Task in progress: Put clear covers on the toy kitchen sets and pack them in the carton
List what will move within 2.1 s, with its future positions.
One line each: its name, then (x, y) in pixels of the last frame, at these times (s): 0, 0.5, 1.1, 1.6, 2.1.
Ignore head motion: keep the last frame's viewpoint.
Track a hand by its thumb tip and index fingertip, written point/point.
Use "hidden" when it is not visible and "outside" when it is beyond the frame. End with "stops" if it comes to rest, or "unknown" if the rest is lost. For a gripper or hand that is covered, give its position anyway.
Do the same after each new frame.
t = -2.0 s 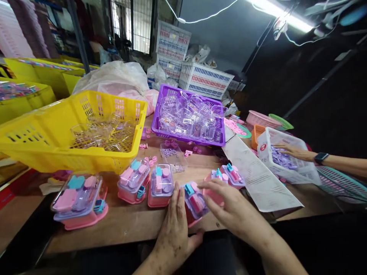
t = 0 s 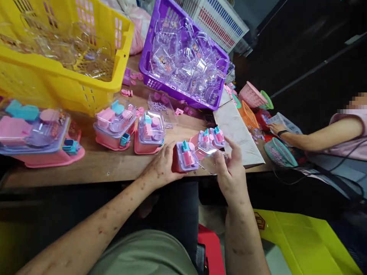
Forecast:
clear plastic cover: (231, 118) (216, 154) (186, 152) stops

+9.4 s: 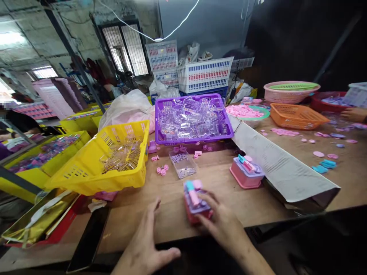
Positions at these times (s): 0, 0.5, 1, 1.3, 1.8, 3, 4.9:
pink and purple toy kitchen set: (196, 202) (188, 205) (180, 209) (174, 204) (170, 205) (170, 207) (130, 206)
clear plastic cover: hidden (165, 128) (170, 120) (157, 179) (156, 187) (152, 209) (126, 199)
right hand: (202, 213)/(195, 197) (166, 135)/(163, 122) (166, 117)/(169, 110) (155, 178)/(157, 170) (154, 191)/(152, 177) (162, 207)/(157, 192) unknown

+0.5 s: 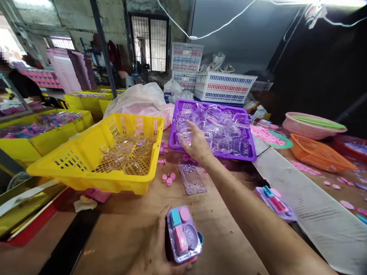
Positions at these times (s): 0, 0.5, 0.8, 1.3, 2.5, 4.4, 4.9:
pink and purple toy kitchen set: (198, 235) (186, 235) (183, 231) (179, 233) (178, 234) (126, 218) (126, 218)
pink and purple toy kitchen set: (275, 204) (275, 204) (275, 204) hidden hidden hidden (202, 225)
clear plastic cover: (185, 131) (198, 125) (173, 198) (172, 210) (160, 238) (124, 210) (124, 210)
right hand: (184, 140)/(184, 124) (194, 120)/(198, 113) (171, 195)/(172, 182) (166, 212)/(165, 192) (170, 234)/(166, 211) unknown

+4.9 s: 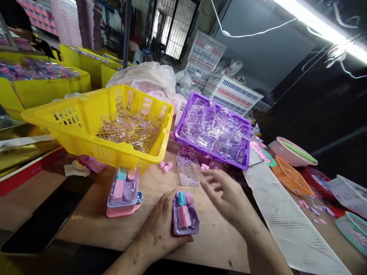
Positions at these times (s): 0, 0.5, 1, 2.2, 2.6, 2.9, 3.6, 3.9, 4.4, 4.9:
clear plastic cover: hidden (193, 122) (188, 180) (183, 205) (180, 206) (180, 205) (180, 205) (186, 210) (188, 213) (191, 208)
left hand: (187, 237)/(179, 189) (189, 246)/(181, 192) (190, 240)/(180, 190) (191, 239)/(177, 191) (190, 239)/(177, 192) (189, 235)/(176, 192) (189, 238)/(178, 194) (191, 245)/(182, 196) (192, 248)/(184, 198) (187, 244)/(181, 195)
right hand: (199, 181)/(197, 175) (186, 133)/(197, 126) (182, 191)/(187, 178) (177, 198)/(175, 187) (174, 202)/(172, 189) (173, 207)/(174, 189) (176, 212)/(175, 194) (179, 214)/(181, 197) (179, 210)/(182, 191) (202, 215)/(199, 190)

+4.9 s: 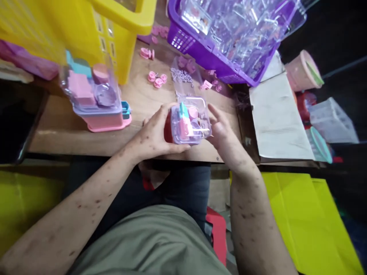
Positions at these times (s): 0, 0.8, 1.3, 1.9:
pink and purple toy kitchen set: (185, 125) (180, 126) (185, 133) (189, 129)
clear plastic cover: (194, 119) (181, 119) (186, 125) (191, 120)
left hand: (189, 148)/(182, 107) (172, 149)/(178, 108) (194, 152)/(180, 115) (193, 151)/(179, 112)
right hand: (208, 123)/(205, 100) (183, 153)/(193, 110) (221, 125)/(203, 104) (184, 123)/(185, 107)

